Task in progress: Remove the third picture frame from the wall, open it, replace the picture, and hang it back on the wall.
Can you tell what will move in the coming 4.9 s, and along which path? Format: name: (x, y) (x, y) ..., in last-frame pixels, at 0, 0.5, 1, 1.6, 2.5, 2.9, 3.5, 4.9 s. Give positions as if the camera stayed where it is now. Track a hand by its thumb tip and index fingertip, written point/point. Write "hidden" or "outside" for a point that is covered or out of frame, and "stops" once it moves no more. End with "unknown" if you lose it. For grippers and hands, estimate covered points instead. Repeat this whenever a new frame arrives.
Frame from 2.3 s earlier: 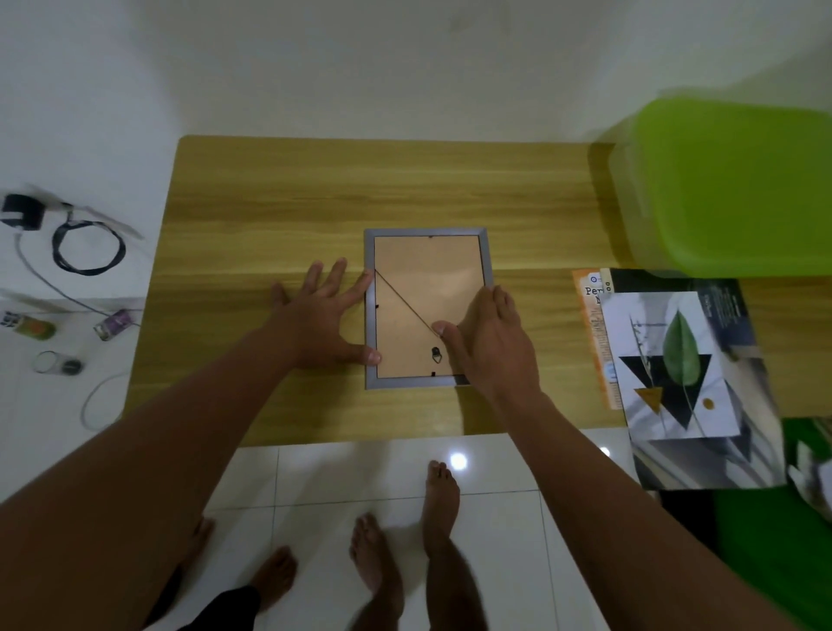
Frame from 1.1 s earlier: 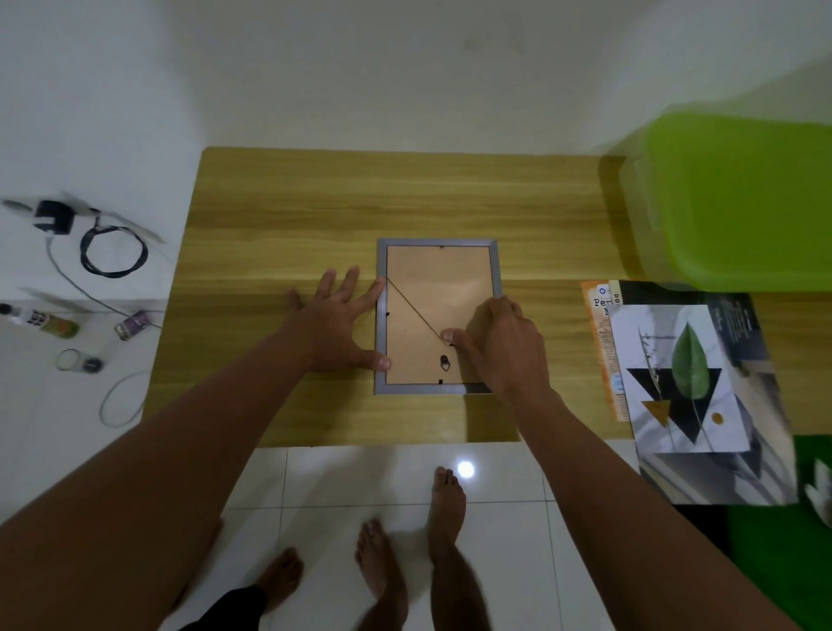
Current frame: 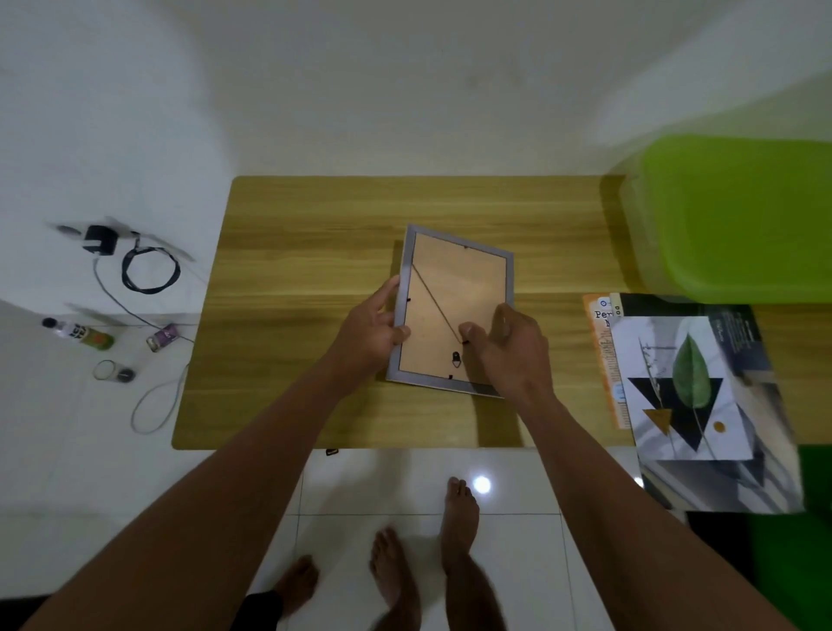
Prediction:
white picture frame with leaf print: (452, 311) (486, 269) (504, 250) (557, 124) hidden hidden hidden hidden
left hand: (409, 332)/(397, 279) (467, 301)/(460, 225) (420, 269)/(433, 209) (415, 148)/outside unknown
right hand: (466, 319)/(486, 330) (484, 226)/(490, 211) (573, 261)/(587, 185) (710, 175)/outside unknown

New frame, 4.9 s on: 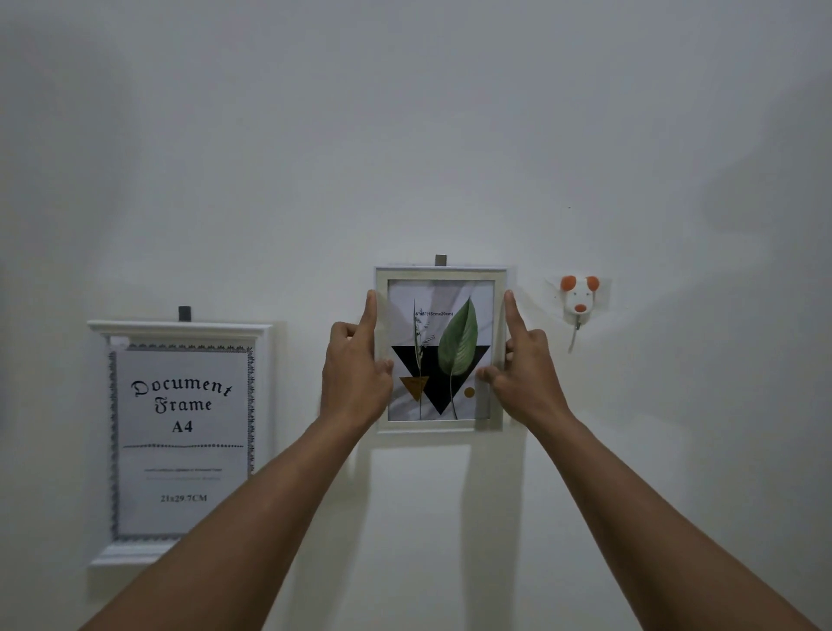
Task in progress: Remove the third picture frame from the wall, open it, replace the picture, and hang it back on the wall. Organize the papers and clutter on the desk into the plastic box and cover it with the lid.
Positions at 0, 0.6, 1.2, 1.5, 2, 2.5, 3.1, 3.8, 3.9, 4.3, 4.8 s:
left hand: (386, 357)/(365, 287) (389, 361)/(368, 294) (401, 361)/(364, 293) (404, 363)/(362, 292) (406, 363)/(363, 290) (379, 375)/(346, 320) outside outside outside outside outside
right hand: (481, 366)/(511, 290) (482, 365)/(513, 291) (479, 358)/(518, 297) (479, 358)/(518, 296) (478, 362)/(517, 299) (492, 374)/(514, 327) outside outside outside outside outside

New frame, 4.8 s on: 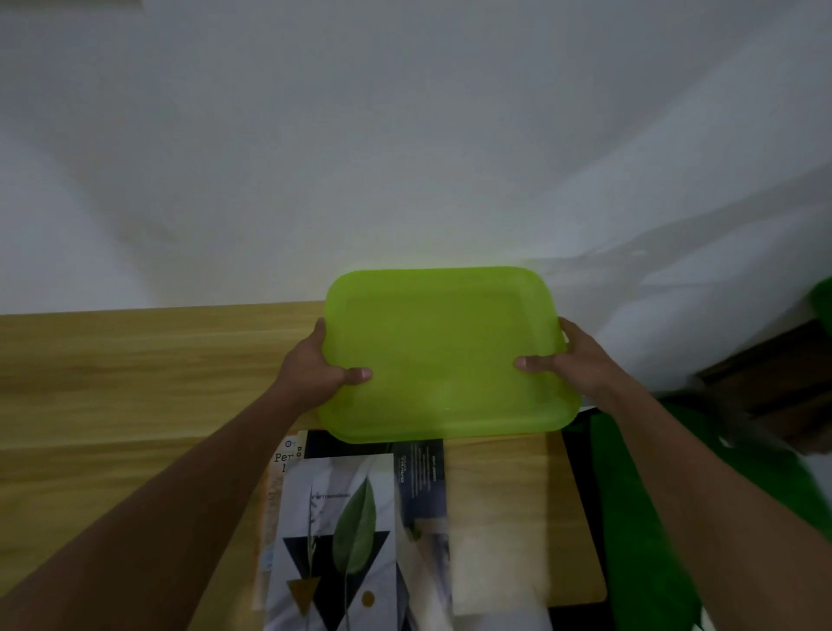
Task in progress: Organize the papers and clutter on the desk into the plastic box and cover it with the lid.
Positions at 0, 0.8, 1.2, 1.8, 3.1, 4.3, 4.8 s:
green plastic lid: (446, 353) (441, 335) (427, 334) (121, 377) (39, 401) (41, 392) (41, 392)
stack of papers with leaf print on top: (360, 550) (360, 550) (360, 550) (360, 550) (360, 550) (353, 560) (351, 570)
left hand: (381, 371)/(324, 320) (369, 345)/(327, 307) (343, 341)/(301, 294) outside outside (284, 582)/(269, 529) (294, 579)/(279, 524)
right hand: (517, 365)/(543, 324) (512, 353)/(540, 307) (507, 347)/(536, 303) (210, 393)/(289, 320) (82, 395)/(142, 354) (363, 587)/(410, 535) (374, 583)/(410, 535)

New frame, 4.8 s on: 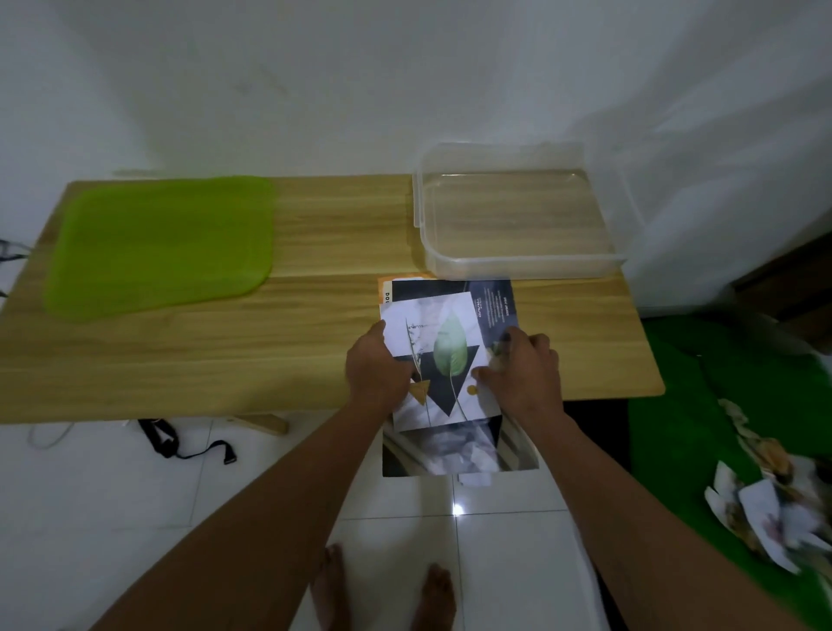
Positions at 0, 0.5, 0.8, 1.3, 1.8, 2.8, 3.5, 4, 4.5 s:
stack of papers with leaf print on top: (451, 372) (451, 377) (453, 376) (453, 375) (446, 376) (438, 382) (517, 331) (544, 280) (547, 251)
left hand: (411, 368)/(393, 333) (410, 356)/(396, 347) (400, 351)/(391, 333) (414, 347)/(399, 315) (408, 353)/(376, 296) (391, 353)/(378, 291) (457, 283)/(419, 225) (458, 222)/(431, 197) (427, 229)/(412, 197)
right hand: (475, 373)/(503, 342) (467, 374)/(504, 340) (469, 378)/(505, 335) (469, 379)/(507, 339) (468, 368)/(497, 348) (471, 361)/(528, 295) (571, 288)/(629, 196) (594, 214)/(616, 137) (569, 174)/(526, 110)

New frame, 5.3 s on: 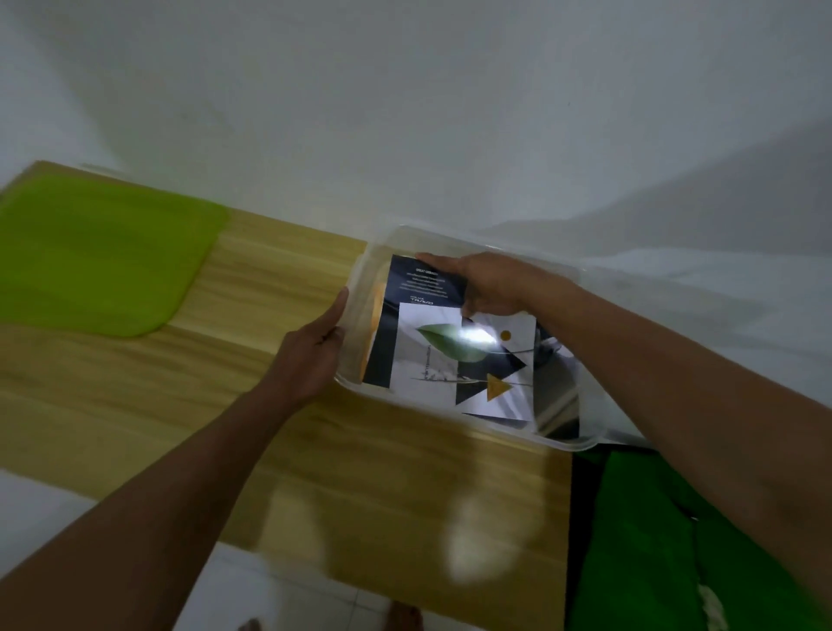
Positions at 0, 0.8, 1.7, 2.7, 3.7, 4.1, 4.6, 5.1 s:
green plastic lid: (94, 254) (94, 254) (94, 254) (80, 259) (343, 330) (473, 353) (483, 335) (481, 332)
left hand: (338, 322)/(347, 283) (354, 323)/(347, 276) (80, 237)/(74, 217) outside (239, 321)/(232, 261) (391, 349)/(362, 298) (414, 327)/(371, 280) (417, 320)/(368, 260)
right hand: (462, 307)/(422, 251) (463, 365)/(467, 314) (189, 256)/(230, 237) (120, 276)/(196, 245) (425, 380)/(466, 321) (561, 398)/(602, 346) (569, 371)/(615, 345) (576, 365)/(621, 338)

